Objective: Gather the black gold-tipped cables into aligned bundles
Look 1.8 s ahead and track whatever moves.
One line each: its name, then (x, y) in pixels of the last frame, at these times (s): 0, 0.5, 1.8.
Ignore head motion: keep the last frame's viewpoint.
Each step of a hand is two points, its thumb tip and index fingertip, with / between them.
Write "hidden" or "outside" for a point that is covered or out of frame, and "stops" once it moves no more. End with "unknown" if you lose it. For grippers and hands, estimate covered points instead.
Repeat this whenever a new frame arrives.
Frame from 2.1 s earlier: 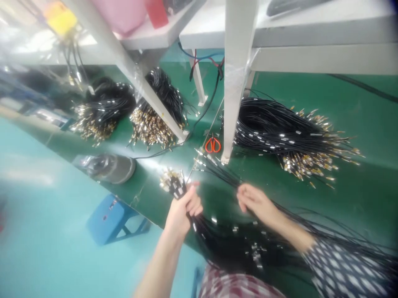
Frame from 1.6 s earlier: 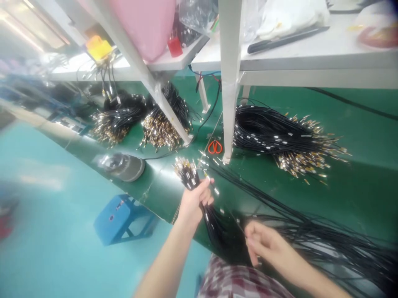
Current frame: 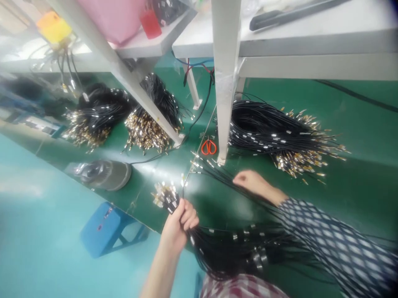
bundle of black gold-tipped cables: (198, 238) (201, 245) outside
black gold-tipped cable: hidden (239, 182) outside
left hand: (185, 199)/(186, 212) (197, 201)/(195, 207) outside/(283, 274)
right hand: (233, 187)/(235, 191) (234, 178)/(235, 178) outside

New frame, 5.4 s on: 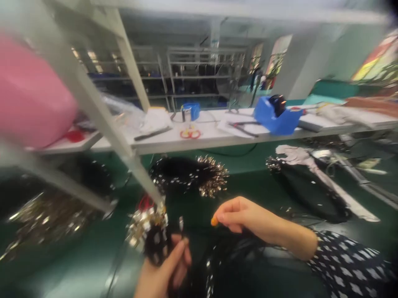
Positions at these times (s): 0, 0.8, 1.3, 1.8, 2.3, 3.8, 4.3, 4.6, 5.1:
bundle of black gold-tipped cables: (162, 257) outside outside outside outside outside outside stops
black gold-tipped cable: (183, 242) (189, 273) (181, 279) (183, 268) (185, 265) (188, 270) (184, 279) (184, 279) (182, 275)
small piece of yellow tape: (214, 221) (196, 259) (188, 261) (187, 248) (188, 249) (186, 256) (184, 256) stops
left hand: (188, 241)/(183, 244) (195, 256)/(190, 262) (187, 257)/(183, 263) (190, 265)/(193, 249) (189, 267)/(184, 239) (189, 264)/(181, 258) (182, 257)/(181, 260) (184, 260)/(183, 266) (182, 259)/(181, 266)
right hand: (216, 219)/(214, 227) (198, 250)/(200, 266) (190, 260)/(191, 265) (186, 254)/(190, 255) (188, 251)/(193, 257) (185, 257)/(191, 263) (185, 256)/(185, 267) (184, 260)/(184, 260) (186, 258)/(185, 258)

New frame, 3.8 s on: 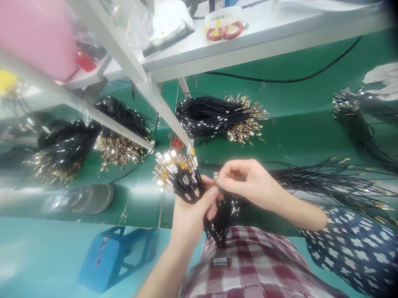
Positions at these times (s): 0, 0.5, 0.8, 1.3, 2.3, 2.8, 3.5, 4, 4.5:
black gold-tipped cable: (218, 192) (214, 197) (215, 197) (213, 195) (210, 189) (207, 188) (208, 192) (207, 188) (214, 190)
small piece of yellow tape: (216, 181) (214, 181) (215, 184) (213, 183) (210, 179) (208, 178) (209, 179) (208, 179) (210, 181)
left hand: (220, 188)/(211, 183) (212, 182)/(211, 184) (214, 184)/(213, 188) (212, 183)/(211, 188) (214, 187)/(208, 182) (213, 185)/(207, 184) (207, 177)/(211, 187) (213, 188)/(207, 187) (218, 187)/(211, 188)
right hand: (215, 182)/(221, 188) (216, 181)/(216, 190) (215, 184)/(214, 184) (216, 183)/(215, 183) (213, 179)/(215, 181) (209, 177)/(211, 179) (209, 179)/(212, 185) (217, 172)/(212, 168) (212, 180)/(212, 184)

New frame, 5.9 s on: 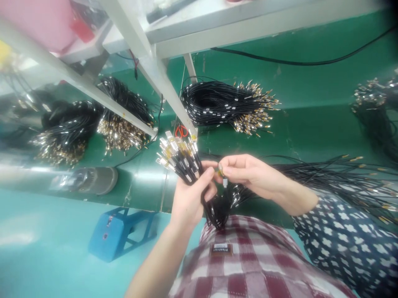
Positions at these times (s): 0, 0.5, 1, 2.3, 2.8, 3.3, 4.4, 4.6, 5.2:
bundle of black gold-tipped cables: (209, 210) (209, 210) (210, 210) (208, 208) (204, 208) (195, 208) (197, 208) stops
black gold-tipped cable: (225, 182) (224, 186) (226, 187) (217, 186) (212, 184) (212, 186) (211, 183) (212, 185) (214, 182)
small piece of yellow tape: (220, 171) (219, 175) (222, 176) hidden hidden (204, 173) (204, 172) stops
left hand: (216, 169)/(216, 166) (219, 173)/(217, 167) (220, 174)/(218, 170) (212, 171)/(209, 169) (209, 169)/(204, 170) (193, 167)/(200, 171) (203, 171)/(208, 168) (206, 170)/(204, 176) (202, 167)/(204, 167)
right hand: (220, 170)/(224, 179) (218, 174)/(225, 183) (219, 174)/(225, 182) (213, 184)/(222, 194) (210, 184)/(216, 193) (203, 188)/(214, 194) (207, 181)/(220, 197) (207, 183)/(214, 199) (207, 177)/(212, 195)

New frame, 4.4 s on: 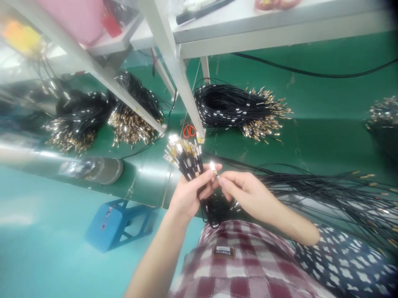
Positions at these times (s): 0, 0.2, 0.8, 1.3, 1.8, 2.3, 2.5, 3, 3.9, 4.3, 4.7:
bundle of black gold-tipped cables: (206, 207) (208, 207) (208, 206) (208, 207) (207, 208) (196, 201) (189, 198) (181, 195) (183, 192) (187, 199) (191, 204)
black gold-tipped cable: (222, 184) (222, 186) (225, 183) (224, 178) (214, 179) (212, 186) (206, 185) (222, 176) hidden hidden hidden
black gold-tipped cable: hidden hidden hidden hidden hidden hidden hidden hidden (221, 177) (207, 196) (212, 195)
small piece of yellow tape: (215, 172) (216, 172) (218, 171) (215, 162) hidden hidden hidden hidden hidden hidden hidden
left hand: (215, 171)/(219, 168) (219, 171)/(215, 176) (214, 166)/(215, 167) (216, 170)/(215, 166) (215, 172)/(216, 163) (190, 165)/(191, 169) (183, 165)/(187, 168) (165, 165)/(168, 176) (172, 159)/(175, 158) (188, 164)/(191, 167) (194, 167)/(196, 169)
right hand: (218, 181)/(229, 199) (218, 183)/(223, 200) (220, 177)/(222, 196) (220, 178)/(225, 192) (207, 167)/(214, 180) (209, 184)/(212, 193) (209, 187)/(212, 197) (219, 178)/(229, 191) (219, 178)/(223, 183) (210, 199)/(210, 203) (208, 190)/(212, 201)

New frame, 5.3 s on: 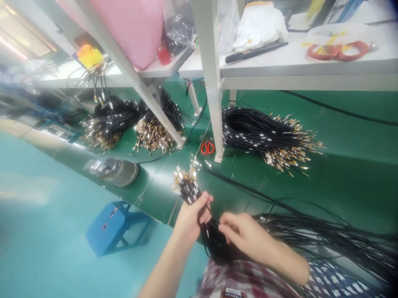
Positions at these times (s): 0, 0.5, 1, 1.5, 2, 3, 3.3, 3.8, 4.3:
bundle of black gold-tipped cables: (208, 232) (198, 219) (202, 222) (208, 228) (207, 239) (211, 239) (209, 235) (206, 226) (205, 221)
black gold-tipped cable: hidden (229, 180) (239, 187) (243, 226) (215, 219) (229, 226) (238, 241) (220, 221) hidden
left hand: (208, 193)/(208, 198) (192, 185)/(191, 199) (199, 185)/(203, 188) (209, 185)/(211, 185) (212, 199)/(211, 194) (218, 200)/(213, 201) (211, 194)/(207, 197) (208, 189)/(208, 199) (204, 184)/(206, 186)
right hand: (223, 227)/(228, 238) (226, 182)/(227, 181) (239, 189)/(238, 189) (246, 221)/(245, 226) (217, 217)/(218, 221) (225, 222)/(226, 228) (233, 242)/(234, 244) (219, 202)/(223, 214) (228, 173)/(227, 180)

